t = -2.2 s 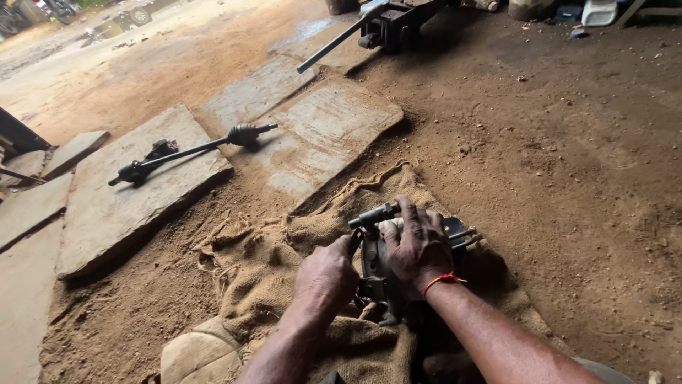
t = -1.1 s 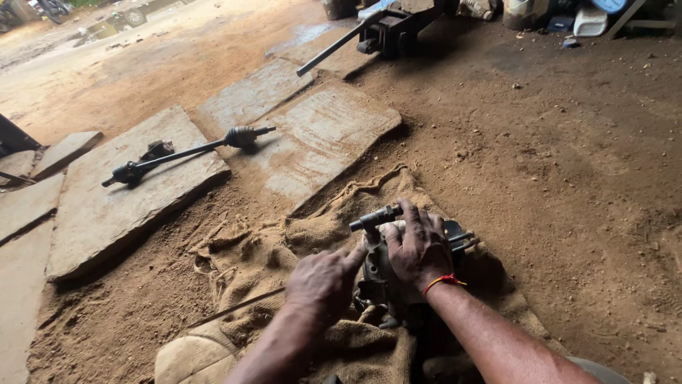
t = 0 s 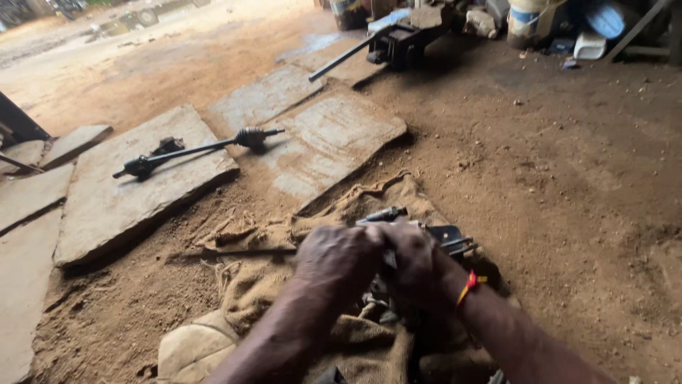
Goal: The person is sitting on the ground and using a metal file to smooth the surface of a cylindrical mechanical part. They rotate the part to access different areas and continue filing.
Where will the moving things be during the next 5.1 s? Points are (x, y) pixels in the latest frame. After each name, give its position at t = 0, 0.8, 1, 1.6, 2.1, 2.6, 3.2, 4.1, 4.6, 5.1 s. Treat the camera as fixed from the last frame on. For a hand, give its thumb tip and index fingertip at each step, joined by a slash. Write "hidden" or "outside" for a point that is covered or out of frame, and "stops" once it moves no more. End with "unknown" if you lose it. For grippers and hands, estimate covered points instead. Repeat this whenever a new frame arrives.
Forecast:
long flat metal file blade: (279, 251) (435, 156) (436, 169) (424, 170) (417, 168) (417, 169) (406, 168) (358, 179) (348, 187) (366, 165)
left hand: (361, 249)/(359, 249) (320, 360)/(308, 327) (320, 356)/(309, 328) (328, 356)/(322, 339) (325, 362)/(317, 347) (324, 363)/(316, 350) (325, 365)/(317, 353) stops
right hand: (378, 259)/(369, 229) (362, 221)/(358, 217) (367, 231)/(364, 227) (370, 232)/(367, 230) (374, 243)/(374, 242) (361, 243)/(361, 238) (362, 241)/(370, 244) (356, 235)/(362, 232) (357, 243)/(365, 240) (360, 233)/(363, 239)

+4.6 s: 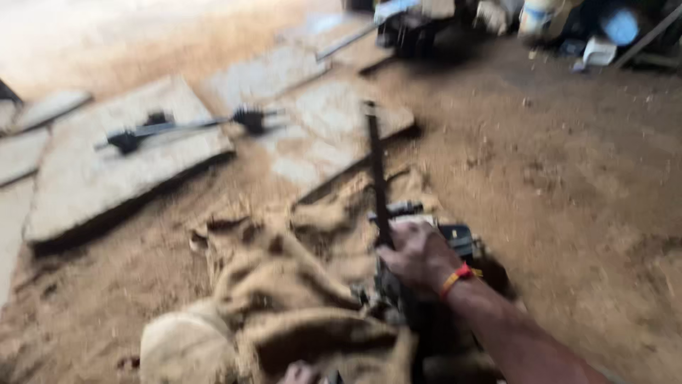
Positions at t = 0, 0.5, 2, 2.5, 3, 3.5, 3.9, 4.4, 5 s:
long flat metal file blade: (378, 179) (402, 157) (554, 130) (584, 134) (504, 142) (490, 136) (491, 134) (482, 139) (489, 131)
small dark rag: (332, 379) (332, 379) (332, 379) (315, 259) (401, 229) (402, 234) (354, 231) (388, 246) (387, 238)
cylindrical metal mechanical part: (405, 272) (405, 272) (405, 272) (405, 272) (425, 254) (418, 260) (414, 253) (413, 257) (424, 257)
left hand: (326, 365)/(317, 355) (329, 364)/(319, 354) (288, 346)/(285, 344) (326, 268)/(322, 264) (416, 248)/(404, 228) (418, 243)/(415, 247) (354, 214)/(360, 212) (395, 253)/(397, 235) (413, 264)/(411, 246)
right hand: (385, 240)/(392, 237) (389, 230)/(393, 236) (451, 189)/(476, 224) (460, 187)/(456, 189) (441, 188)/(435, 200) (435, 191)/(432, 201) (435, 190)/(433, 196) (431, 193)/(429, 201) (435, 191)/(427, 201)

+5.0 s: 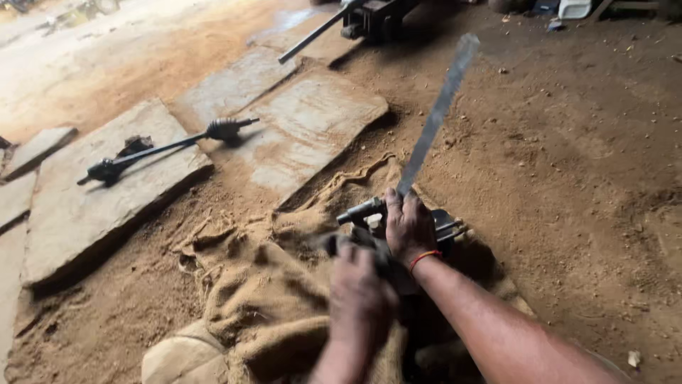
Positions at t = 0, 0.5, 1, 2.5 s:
long flat metal file blade: (434, 123) (428, 127) (414, 128) (420, 152)
small dark rag: (352, 243) (353, 245) (353, 241) (314, 219)
left hand: (373, 267)/(370, 250) (389, 288)/(376, 255) (394, 275)/(381, 248) (324, 235)/(339, 228)

